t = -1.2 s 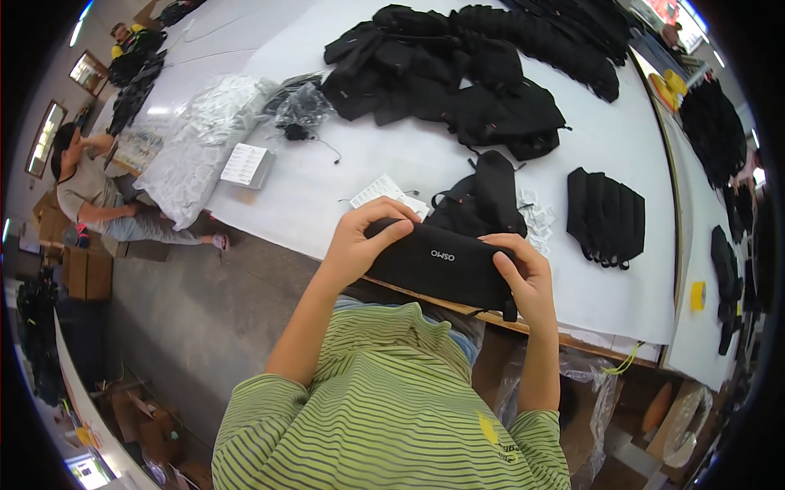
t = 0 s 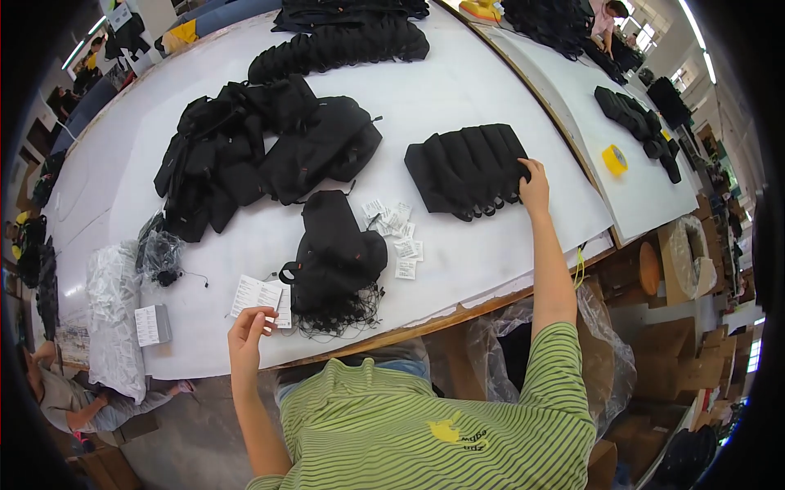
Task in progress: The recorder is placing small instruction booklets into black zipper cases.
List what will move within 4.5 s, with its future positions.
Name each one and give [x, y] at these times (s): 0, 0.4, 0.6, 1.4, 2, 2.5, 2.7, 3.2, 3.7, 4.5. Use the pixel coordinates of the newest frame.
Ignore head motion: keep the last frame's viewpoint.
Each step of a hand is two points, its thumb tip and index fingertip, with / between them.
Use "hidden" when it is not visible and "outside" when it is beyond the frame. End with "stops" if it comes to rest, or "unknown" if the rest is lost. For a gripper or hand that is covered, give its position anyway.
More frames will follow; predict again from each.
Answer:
small printed instruction card: [255, 296] [256, 303] [258, 301] [236, 330] [257, 332] [273, 332] [286, 333] [332, 350] [338, 358] [345, 343]
thin black tag string: hidden hidden hidden [359, 327] [384, 294] [427, 283] [426, 282] [362, 335] [367, 325] [344, 332]
left hand: [262, 314]/[272, 312] [259, 314]/[231, 299] [266, 317]/[232, 299] [234, 330]/[226, 322] [272, 337]/[250, 320] [286, 337]/[276, 322] [296, 339]/[288, 324] [337, 351]/[330, 340] [341, 354]/[334, 344] [328, 321]/[328, 320]
right hand: [526, 177]/[523, 158] [532, 177]/[540, 159] [488, 188]/[492, 176] [363, 332]/[364, 327] [385, 300]/[392, 297] [437, 287]/[442, 280] [422, 286]/[426, 280] [364, 342]/[366, 335] [349, 345]/[350, 337] [354, 356]/[357, 353]

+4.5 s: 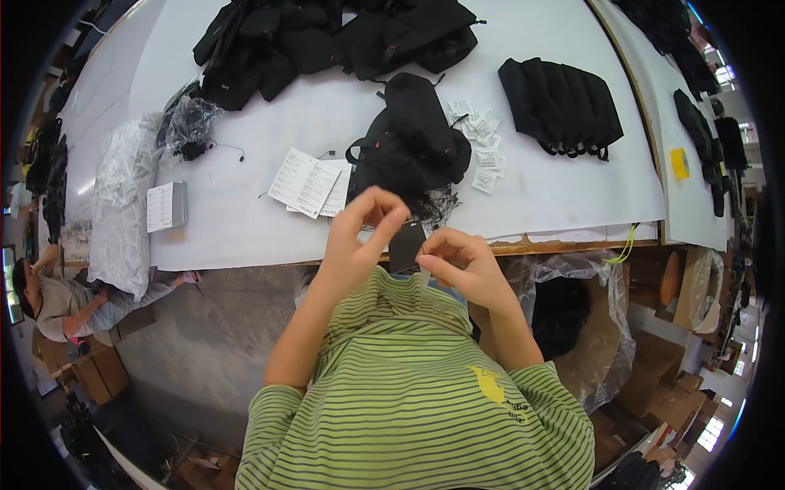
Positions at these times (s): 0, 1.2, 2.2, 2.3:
small printed instruction card: [406, 246] [446, 203] hidden hidden
left hand: [403, 215]/[402, 214] [437, 212]/[438, 203] [461, 225]/[458, 222] [463, 227]/[458, 224]
right hand: [421, 264]/[424, 261] [450, 216]/[452, 212] [478, 202]/[486, 200] [474, 203]/[482, 202]

